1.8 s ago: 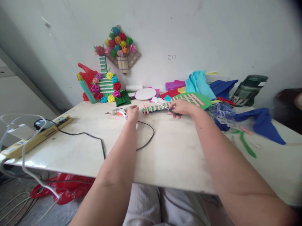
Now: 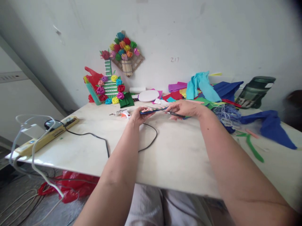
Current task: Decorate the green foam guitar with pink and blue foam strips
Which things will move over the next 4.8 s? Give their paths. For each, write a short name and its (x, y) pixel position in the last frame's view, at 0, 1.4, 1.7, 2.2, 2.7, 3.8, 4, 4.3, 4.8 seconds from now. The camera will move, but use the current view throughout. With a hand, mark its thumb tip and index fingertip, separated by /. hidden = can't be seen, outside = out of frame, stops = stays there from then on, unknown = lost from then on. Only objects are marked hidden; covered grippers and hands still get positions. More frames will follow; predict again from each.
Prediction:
green foam guitar with pink strips: (184, 104) (184, 104) (183, 103) (187, 102) (166, 105) (164, 104) (165, 104) (170, 103) (171, 104)
black-handled scissors: (168, 112) (159, 115) (158, 115) (163, 115) (164, 116) (165, 112) (167, 112) (171, 112) (169, 115)
right hand: (170, 120)/(165, 114) (162, 121)/(157, 115) (161, 118)/(158, 114) (166, 118)/(161, 114) (167, 121)/(160, 116) (165, 117)/(159, 110) (167, 118)/(161, 111) (172, 118)/(166, 112) (171, 120)/(168, 117)

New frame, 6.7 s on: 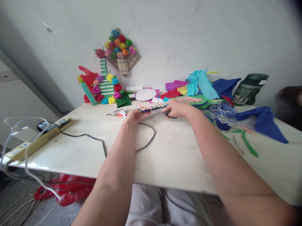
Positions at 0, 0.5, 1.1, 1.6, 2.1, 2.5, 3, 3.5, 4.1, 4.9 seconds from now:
green foam guitar with pink strips: (177, 99) (173, 100) (167, 95) (165, 96) (165, 97) (161, 96) (151, 97) (151, 98) (161, 97) (164, 97)
black-handled scissors: (165, 112) (170, 113) (166, 119) (166, 121) stops
white hot glue gun: (119, 113) (119, 113) (119, 113) (119, 113) (119, 113) (119, 113) (115, 111) (124, 114) (151, 108) (164, 107)
left hand: (142, 112)/(146, 108) (141, 112)/(144, 106) (133, 110)/(134, 102) (142, 111)/(143, 106) (142, 112)/(144, 107) (137, 106)/(136, 103) (123, 102)/(125, 98) (123, 103)/(123, 101) (139, 112)/(139, 108) (143, 111)/(145, 110)
right hand: (167, 117)/(162, 112) (173, 118)/(167, 114) (166, 123)/(166, 121) (167, 122)/(164, 119) (151, 119)/(149, 119) (140, 121)/(137, 120) (123, 117)/(125, 114) (135, 121)/(138, 120) (162, 119)/(164, 117) (169, 118)/(169, 119)

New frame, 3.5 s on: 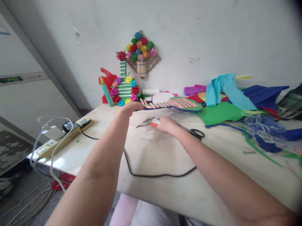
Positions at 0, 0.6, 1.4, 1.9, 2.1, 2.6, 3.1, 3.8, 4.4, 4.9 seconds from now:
green foam guitar with pink strips: (175, 104) (187, 103) (192, 105) (191, 105) (191, 105) (191, 104) (192, 104) (195, 102) stops
white hot glue gun: (151, 122) (198, 124) (219, 125) (219, 124) (218, 123) (211, 122) (209, 121) (218, 120) (223, 119) (231, 118)
left hand: (144, 107)/(144, 105) (160, 118)/(161, 114) (165, 118)/(168, 117) (166, 116)/(171, 116) (166, 115)/(171, 116) (167, 116)/(168, 114) (167, 114)/(160, 104) (169, 116)/(170, 112) (173, 117)/(173, 112) (172, 115)/(173, 112)
right hand: (156, 128)/(158, 126) (192, 131)/(195, 128) (202, 131)/(200, 131) (197, 130)/(198, 131) (196, 127)/(197, 129) (193, 128)/(190, 125) (190, 126)/(194, 126) (191, 122)/(192, 124) (188, 119)/(184, 121) (195, 120)/(191, 122)

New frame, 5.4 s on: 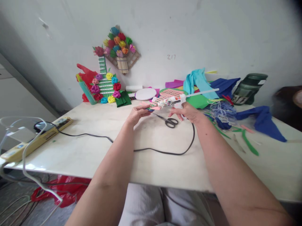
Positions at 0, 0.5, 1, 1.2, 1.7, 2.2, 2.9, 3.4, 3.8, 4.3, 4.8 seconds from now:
white hot glue gun: (173, 102) (171, 104) (169, 103) stops
right hand: (170, 111)/(172, 114) (169, 113)/(172, 115) (165, 114)/(165, 110) (164, 113)/(166, 111) (163, 114)/(165, 110) (164, 113)/(165, 108) (164, 113)/(166, 109) stops

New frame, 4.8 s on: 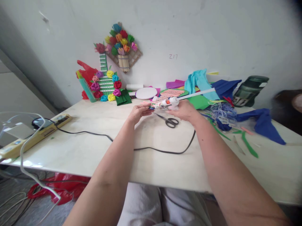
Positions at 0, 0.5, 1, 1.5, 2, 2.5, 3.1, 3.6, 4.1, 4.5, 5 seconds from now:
white hot glue gun: (168, 103) (167, 103) (167, 102) (176, 94) (170, 97) (168, 97) (168, 97) (167, 97) (177, 96) (175, 104) (172, 104)
right hand: (167, 111)/(168, 107) (167, 111)/(168, 107) (167, 110)/(169, 106) (167, 102)/(169, 105) (162, 103)/(161, 101) (160, 104)/(159, 103) (160, 104)/(159, 103) (158, 104)/(157, 102) (170, 105)/(169, 106) (173, 113)/(176, 116) (168, 112)/(171, 114)

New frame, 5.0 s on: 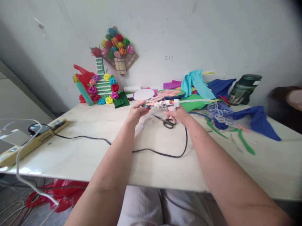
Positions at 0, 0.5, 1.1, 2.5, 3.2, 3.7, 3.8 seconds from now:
right hand: (165, 113)/(168, 115) (163, 113)/(165, 115) (161, 112)/(163, 114) (161, 112)/(163, 113) (167, 112)/(168, 112) (160, 114)/(160, 111) (160, 113)/(160, 109)

